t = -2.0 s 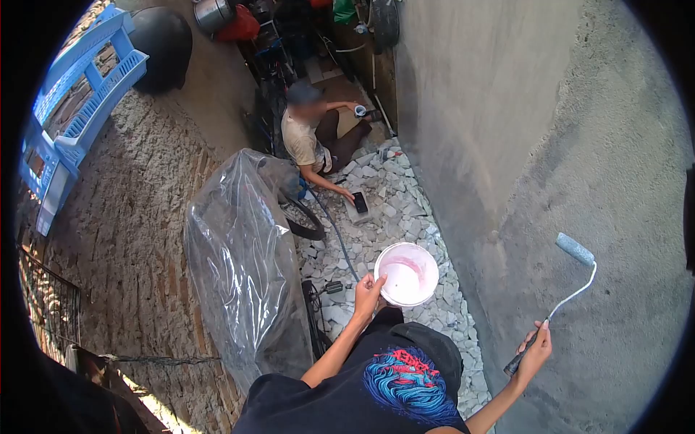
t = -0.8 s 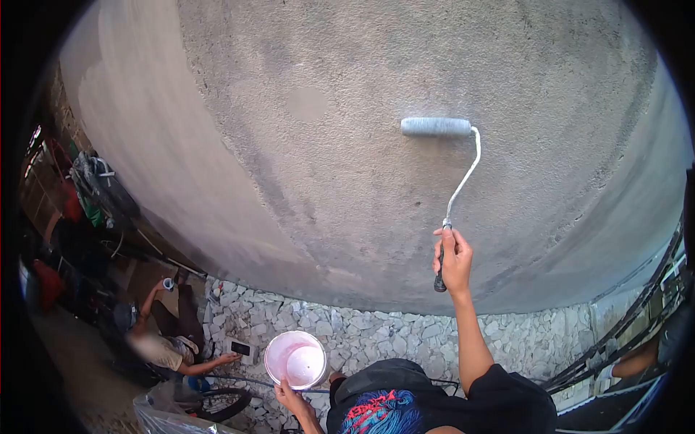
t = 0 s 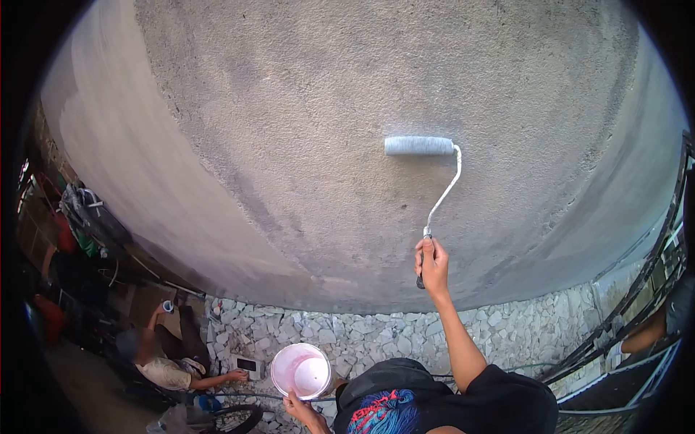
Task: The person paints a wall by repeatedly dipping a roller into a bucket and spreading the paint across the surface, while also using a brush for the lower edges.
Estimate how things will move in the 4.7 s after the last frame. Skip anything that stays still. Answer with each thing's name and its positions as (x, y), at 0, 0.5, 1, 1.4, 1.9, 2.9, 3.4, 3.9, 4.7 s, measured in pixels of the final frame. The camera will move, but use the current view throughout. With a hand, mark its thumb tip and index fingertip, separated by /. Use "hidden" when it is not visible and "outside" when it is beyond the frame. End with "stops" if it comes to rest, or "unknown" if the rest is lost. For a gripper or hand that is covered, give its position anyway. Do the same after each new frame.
small white paint bucket: (301, 372) (297, 370) (303, 369) (300, 368) (300, 394) hidden hidden (315, 322) (384, 331)
paint roller with black handle: (441, 200) (468, 221) (451, 231) (431, 281) (367, 284) hidden hidden (541, 65) (523, 247)
left hand: (289, 390)/(292, 390) (284, 388)/(287, 388) (288, 387)/(292, 388) (287, 385)/(292, 395) (293, 409)/(299, 419) unknown
right hand: (427, 239)/(418, 251) (452, 259)/(441, 272) (441, 263)/(434, 276) (423, 308)/(418, 325) (381, 319)/(384, 332) unknown

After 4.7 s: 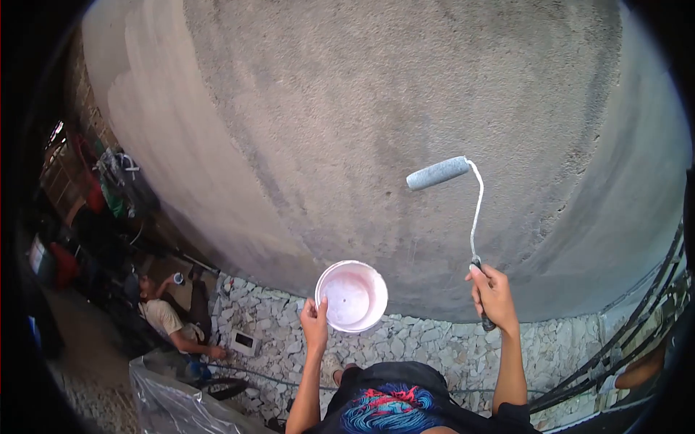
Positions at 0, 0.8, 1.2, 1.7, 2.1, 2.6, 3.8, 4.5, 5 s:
small white paint bucket: (351, 296) (344, 292) (355, 312) (370, 331) (388, 329) (384, 308) (373, 287) (368, 297) (369, 302)
paint roller with black handle: (475, 226) (370, 317) (370, 332) (375, 349) (390, 342) (380, 317) (413, 279) (571, 51) (565, 69)
left hand: (323, 298)/(318, 314) (329, 300)/(318, 313) (331, 315)/(324, 329) (348, 342)/(349, 353) (367, 337)/(364, 349) (364, 311)/(353, 324) (350, 284)/(350, 296) (334, 304)/(339, 306) (344, 305)/(349, 308)
right hand: (473, 269)/(471, 285) (414, 337)/(402, 315) (386, 347)/(385, 329) (395, 356)/(396, 356) (410, 349)/(409, 351) (398, 330)/(399, 326) (439, 306)/(444, 297) (570, 79)/(555, 80) (564, 95)/(551, 115)

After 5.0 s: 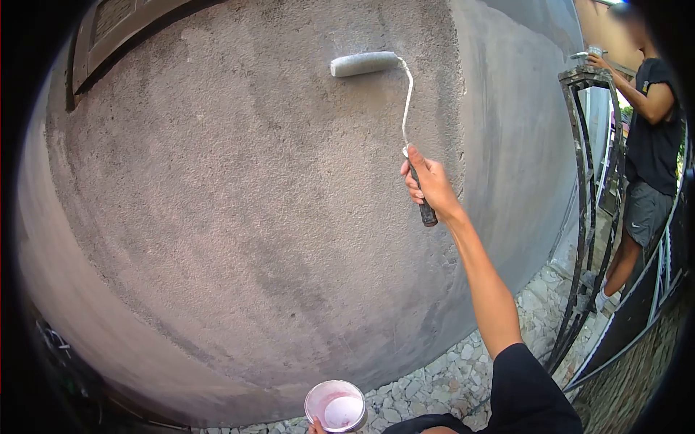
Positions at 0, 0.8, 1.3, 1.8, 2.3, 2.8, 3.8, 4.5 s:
small white paint bucket: (336, 407) (383, 394) (384, 405) (342, 412) (338, 411) (344, 408) (381, 388) (379, 388)
paint roller with black handle: (405, 122) (411, 151) (409, 120) (403, 86) (401, 82) (421, 104) (427, 125) (431, 152)
left hand: (316, 420)/(322, 420) (367, 414)/(375, 414) (371, 427)/(380, 427) (332, 433)/(332, 430) (325, 428)/(326, 425) (326, 423)/(328, 421) (363, 406)/(372, 410) (361, 407)/(370, 415)
right hand: (412, 151)/(406, 176) (417, 175)/(414, 201) (412, 146)/(407, 170) (404, 107)/(395, 132) (403, 109)/(394, 137) (428, 127)/(424, 155) (430, 150)/(425, 174) (438, 178)/(435, 194)

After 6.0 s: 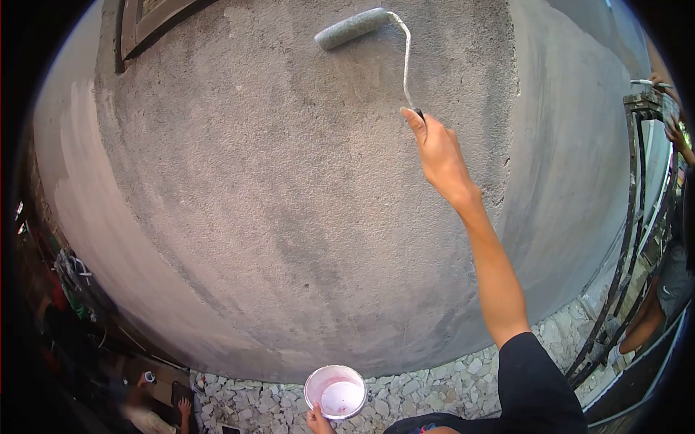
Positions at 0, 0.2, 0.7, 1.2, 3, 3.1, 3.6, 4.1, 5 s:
small white paint bucket: (335, 392) (332, 389) (336, 387) (340, 387) (327, 398) (327, 396) (330, 394) (319, 402) (320, 406)
paint roller with black handle: (406, 78) (399, 110) (388, 93) (386, 101) (360, 154) (356, 146) (364, 142) (360, 148) (382, 164)
left hand: (315, 405)/(319, 405) (312, 404)/(318, 402) (316, 403)/(323, 406) (322, 402)/(327, 404) (310, 412)/(316, 414) (310, 407)/(316, 408) (309, 406)/(315, 408) (299, 414)/(306, 416) (297, 413)/(303, 415)
right hand: (412, 119)/(418, 141) (397, 149)/(400, 170) (386, 137)/(391, 157) (393, 140)/(401, 156) (359, 194)/(355, 212) (353, 189)/(352, 207) (353, 189)/(359, 197) (349, 185)/(357, 202) (380, 197)/(367, 218)

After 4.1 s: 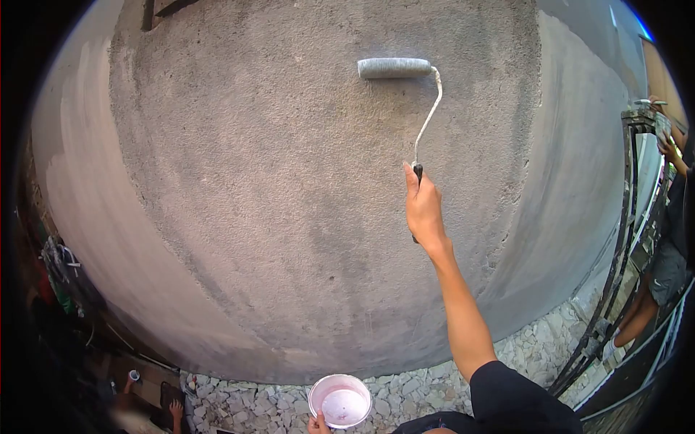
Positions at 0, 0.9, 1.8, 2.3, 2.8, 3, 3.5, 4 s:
small white paint bucket: (340, 401) (342, 405) (394, 388) (401, 404) (458, 366) (471, 359) (453, 369) (412, 383)
paint roller with black handle: (420, 136) (446, 152) (439, 196) (451, 246) (544, 187) (536, 192) (541, 153) (528, 183)
left hand: (321, 416)/(327, 417) (317, 414)/(323, 416) (371, 407)/(371, 407) (390, 423)/(384, 422) (445, 381)/(440, 382) (462, 372)/(449, 376) (443, 388)/(438, 388) (391, 401)/(391, 399)
right hand: (410, 169)/(410, 188) (444, 182)/(428, 202) (437, 229)/(429, 240) (456, 276)/(453, 288) (545, 210)/(538, 230) (536, 216)/(530, 233) (541, 178)/(532, 195) (527, 205)/(518, 219)

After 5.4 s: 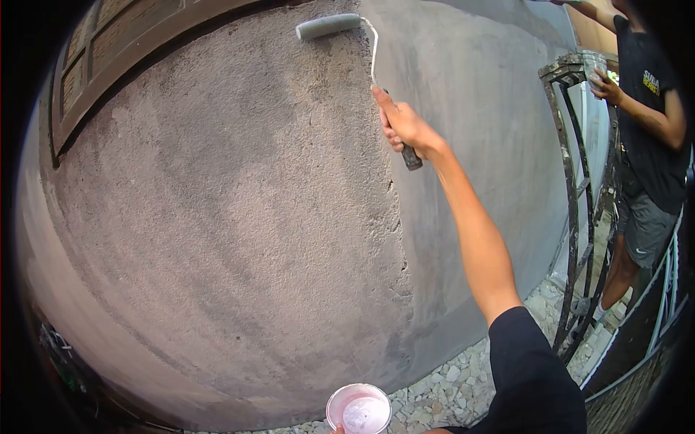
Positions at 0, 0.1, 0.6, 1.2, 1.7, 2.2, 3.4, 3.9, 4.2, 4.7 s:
small white paint bucket: (358, 410) (358, 409) (339, 417) (346, 412) (360, 398) (324, 417) (347, 405) (340, 414) (314, 419) (297, 412)
paint roller with black handle: (374, 72) (366, 56) (381, 121) (381, 121) (374, 104) (358, 94) (395, 94) (383, 105) (368, 77) (361, 85)
left hand: (340, 427)/(346, 427) (340, 425)/(345, 425) (316, 428)/(322, 427) (322, 431)/(323, 429) (342, 419)/(344, 417) (304, 432)/(310, 431) (335, 419)/(335, 419) (320, 429)/(325, 426) outside/(298, 433) (277, 427)/(280, 424)
right hand: (376, 89)/(393, 125) (367, 72)/(385, 109) (389, 145)/(389, 178) (376, 150)/(381, 174) (371, 131)/(377, 157) (348, 114)/(351, 155) (392, 121)/(406, 148) (373, 128)/(382, 159) (354, 97)/(355, 131) (347, 104)/(353, 141)

